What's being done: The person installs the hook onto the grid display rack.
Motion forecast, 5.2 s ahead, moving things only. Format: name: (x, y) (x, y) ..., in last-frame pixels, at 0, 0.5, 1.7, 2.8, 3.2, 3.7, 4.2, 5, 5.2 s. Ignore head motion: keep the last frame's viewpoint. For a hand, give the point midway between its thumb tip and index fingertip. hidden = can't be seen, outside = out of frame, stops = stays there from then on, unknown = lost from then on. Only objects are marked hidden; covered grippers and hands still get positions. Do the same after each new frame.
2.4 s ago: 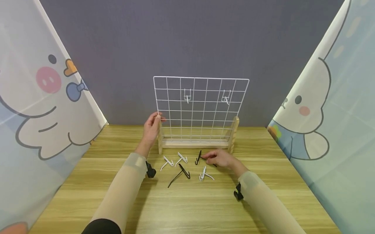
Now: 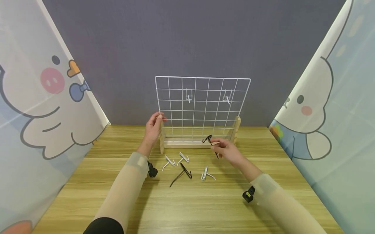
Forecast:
black metal display hook: (210, 141) (212, 136) (206, 128) (193, 128) (190, 128) stops
right hand: (211, 146) (213, 141) (206, 132) (192, 131) (189, 130) stops

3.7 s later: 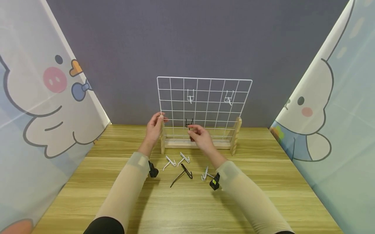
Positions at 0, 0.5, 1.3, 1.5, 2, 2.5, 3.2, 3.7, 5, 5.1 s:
right hand: (187, 130) (187, 130) (187, 130) (187, 130) (190, 131) (196, 133) (207, 147) (212, 158) (211, 179) (211, 179)

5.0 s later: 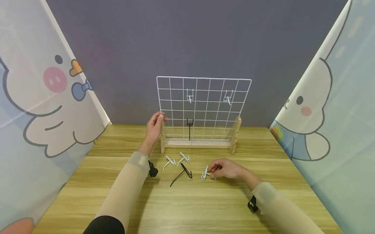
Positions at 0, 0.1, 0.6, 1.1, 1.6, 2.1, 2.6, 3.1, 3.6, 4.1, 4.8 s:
white metal display hook: (206, 173) (206, 173) (208, 173) (207, 173) (208, 173) (208, 173) (208, 171) (209, 166) (211, 155) (215, 149) (220, 131)
right hand: (210, 178) (210, 178) (211, 178) (210, 178) (210, 177) (210, 177) (210, 175) (211, 171) (213, 161) (216, 154) (220, 136)

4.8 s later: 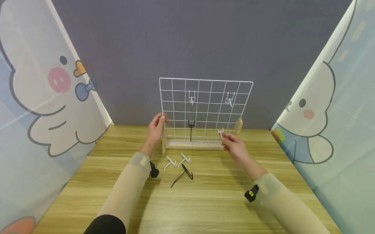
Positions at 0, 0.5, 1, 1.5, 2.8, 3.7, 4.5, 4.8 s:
white metal display hook: (221, 133) (225, 120) stops
right hand: (221, 137) (225, 124) (224, 122) (224, 120) (225, 120) (221, 137) (199, 167) (194, 173)

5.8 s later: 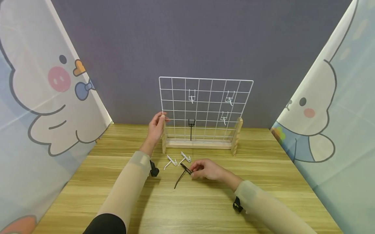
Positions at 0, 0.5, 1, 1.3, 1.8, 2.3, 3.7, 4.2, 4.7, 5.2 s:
black metal display hook: (184, 172) (192, 174) (195, 174) (196, 175) (196, 175) (196, 175) (196, 174) (198, 170) (202, 162) (205, 154)
right hand: (190, 177) (196, 172) (197, 170) (200, 168) (204, 176) (199, 180) (198, 182) (199, 178) (202, 169) (205, 159)

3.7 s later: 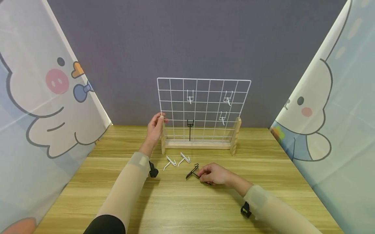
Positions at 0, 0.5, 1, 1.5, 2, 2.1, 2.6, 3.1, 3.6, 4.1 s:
black metal display hook: (196, 174) (197, 170) (201, 162) (204, 154) (205, 145) (205, 142) (204, 129) (203, 118) (202, 113) (202, 111)
right hand: (198, 182) (199, 178) (202, 169) (205, 159) (205, 148) (204, 145) (205, 131) (202, 119) (201, 114) (201, 113)

